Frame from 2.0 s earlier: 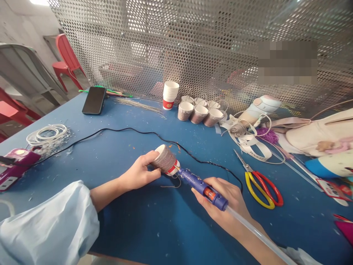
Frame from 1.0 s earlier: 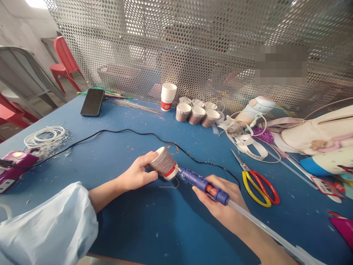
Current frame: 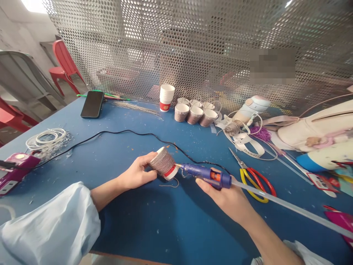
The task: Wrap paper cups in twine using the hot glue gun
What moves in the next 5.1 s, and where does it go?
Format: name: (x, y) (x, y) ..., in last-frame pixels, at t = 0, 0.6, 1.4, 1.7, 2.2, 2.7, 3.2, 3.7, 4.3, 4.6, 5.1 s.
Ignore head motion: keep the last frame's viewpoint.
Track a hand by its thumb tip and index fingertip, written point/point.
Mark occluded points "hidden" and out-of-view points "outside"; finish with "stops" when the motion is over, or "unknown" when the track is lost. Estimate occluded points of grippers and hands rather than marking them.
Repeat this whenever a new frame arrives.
twine-wrapped paper cup: (164, 163) (163, 160) (162, 160) (162, 162) (163, 166) (164, 169) (166, 175) (166, 169) (167, 173) stops
blue hot glue gun: (208, 174) (206, 152) (209, 156) stops
left hand: (155, 173)/(164, 170) (159, 169)/(164, 163) (159, 168)/(160, 167) (158, 170)/(159, 169) (159, 174)/(159, 174) (159, 178)/(164, 178) (159, 181)/(161, 181) (161, 179)/(163, 173) (163, 180)/(162, 180) (163, 182)/(163, 181) (162, 176)/(160, 176)
right hand: (198, 179)/(201, 184) (201, 153)/(204, 155) (175, 174)/(175, 172) (173, 170)/(173, 171) (176, 172)/(176, 176) (179, 174)/(179, 180) (185, 169)/(183, 174) (177, 177)/(175, 174) (179, 176)/(176, 181) (179, 177)/(176, 181) (185, 170)/(181, 174)

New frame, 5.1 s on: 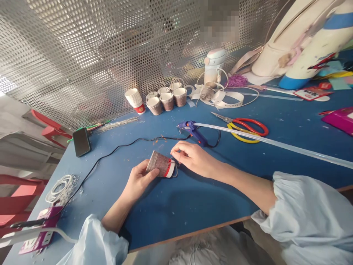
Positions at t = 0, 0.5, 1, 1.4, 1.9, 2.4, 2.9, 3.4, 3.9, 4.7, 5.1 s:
twine-wrapped paper cup: (161, 164) (160, 159) (157, 155) (149, 152) (152, 154) (152, 153) (155, 154) (154, 154) (155, 155) (156, 157) (155, 158)
blue hot glue gun: (192, 130) (192, 130) (192, 130) (192, 130) (193, 128) (187, 139) (186, 156) (187, 157) (188, 161) (191, 156) (191, 158)
left hand: (158, 169)/(159, 170) (157, 166)/(159, 164) (156, 163)/(158, 161) (149, 158)/(150, 155) (152, 161)/(155, 156) (152, 163)/(156, 157) (156, 165)/(159, 157) (155, 166)/(158, 159) (155, 167)/(159, 160) stops
right hand: (173, 154)/(172, 159) (175, 159)/(172, 157) (171, 170)/(170, 173) (183, 162)/(184, 164) (192, 134)/(195, 132) (186, 145)/(189, 143) (182, 162)/(190, 161) (184, 163)/(190, 162) (185, 166)/(191, 165) (185, 162)/(194, 162) (185, 165)/(193, 164)

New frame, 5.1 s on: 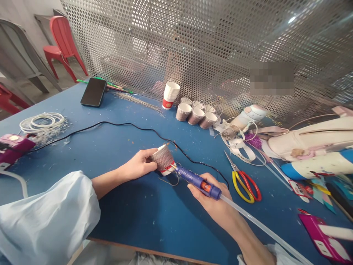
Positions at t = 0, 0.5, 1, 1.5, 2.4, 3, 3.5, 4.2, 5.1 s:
twine-wrapped paper cup: (163, 159) (164, 159) (162, 153) (165, 161) (166, 167) (167, 168) (167, 168) (166, 163) (166, 166)
blue hot glue gun: (200, 183) (209, 159) (208, 158) stops
left hand: (156, 167)/(166, 162) (155, 167)/(163, 163) (158, 160)/(162, 158) (161, 165)/(163, 165) (162, 174)/(165, 174) (161, 176)/(165, 175) (159, 175)/(167, 172) (164, 171)/(166, 166) (163, 175)/(167, 173)
right hand: (190, 185)/(195, 188) (203, 161)/(201, 169) unknown

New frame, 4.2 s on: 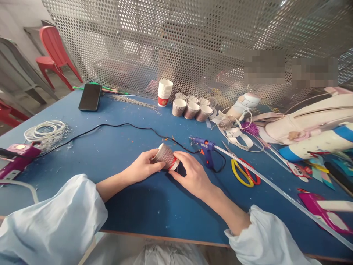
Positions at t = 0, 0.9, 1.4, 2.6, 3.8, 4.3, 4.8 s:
twine-wrapped paper cup: (166, 157) (166, 160) (165, 161) (161, 148) stops
left hand: (165, 165)/(167, 160) (165, 168)/(168, 166) (162, 169)/(165, 168) (161, 154)/(164, 151) stops
right hand: (172, 169)/(173, 153) (178, 164)/(176, 166) (178, 164)/(175, 167) (174, 170)/(169, 166) unknown

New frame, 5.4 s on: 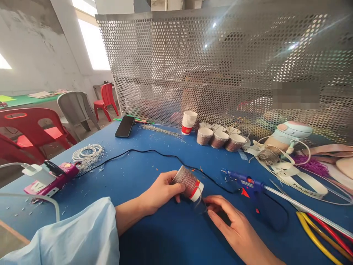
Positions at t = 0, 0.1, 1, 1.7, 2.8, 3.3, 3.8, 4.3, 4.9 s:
twine-wrapped paper cup: (188, 183) (188, 185) (182, 181) (185, 181) (201, 185) stops
blue hot glue gun: (249, 185) (249, 185) (249, 185) (249, 185) (267, 232) (259, 227) (255, 231) (262, 226) (263, 228)
left hand: (189, 188)/(190, 187) (189, 188)/(190, 187) (183, 184)/(185, 179) (186, 187)/(188, 180) (204, 189)/(201, 188) (204, 188)/(204, 187) (204, 189)/(205, 188) (202, 192)/(207, 189) (200, 194)/(208, 190)
right hand: (209, 209)/(204, 203) (209, 209)/(203, 204) (203, 212)/(200, 206) (260, 228)/(260, 233) (250, 229)/(257, 237) (244, 226)/(255, 237) (242, 228)/(252, 238) (246, 226)/(255, 237) (247, 227)/(257, 238)

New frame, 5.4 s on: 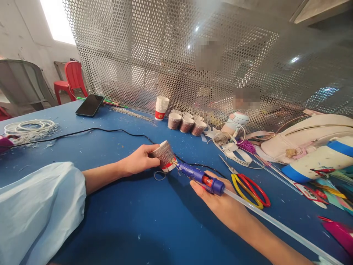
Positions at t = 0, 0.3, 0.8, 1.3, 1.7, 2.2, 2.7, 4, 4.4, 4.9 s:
blue hot glue gun: (202, 178) (204, 178) (201, 182) (208, 173) (213, 158) (206, 158) (210, 158) stops
left hand: (160, 163)/(169, 160) (159, 164)/(169, 160) (160, 164)/(171, 158) (159, 166)/(171, 159) (159, 163)/(168, 158) (161, 155)/(165, 153) (165, 158)/(170, 156) (162, 168)/(167, 168) (159, 169)/(169, 166) (157, 171)/(167, 165)
right hand: (194, 179)/(197, 187) (195, 179)/(198, 189) (192, 185)/(199, 194) (196, 178)/(204, 189) (204, 159)/(203, 170) (209, 163)/(213, 165) (183, 173)/(183, 172) (177, 161)/(178, 168) (183, 159)/(181, 160) (178, 165)/(177, 169)

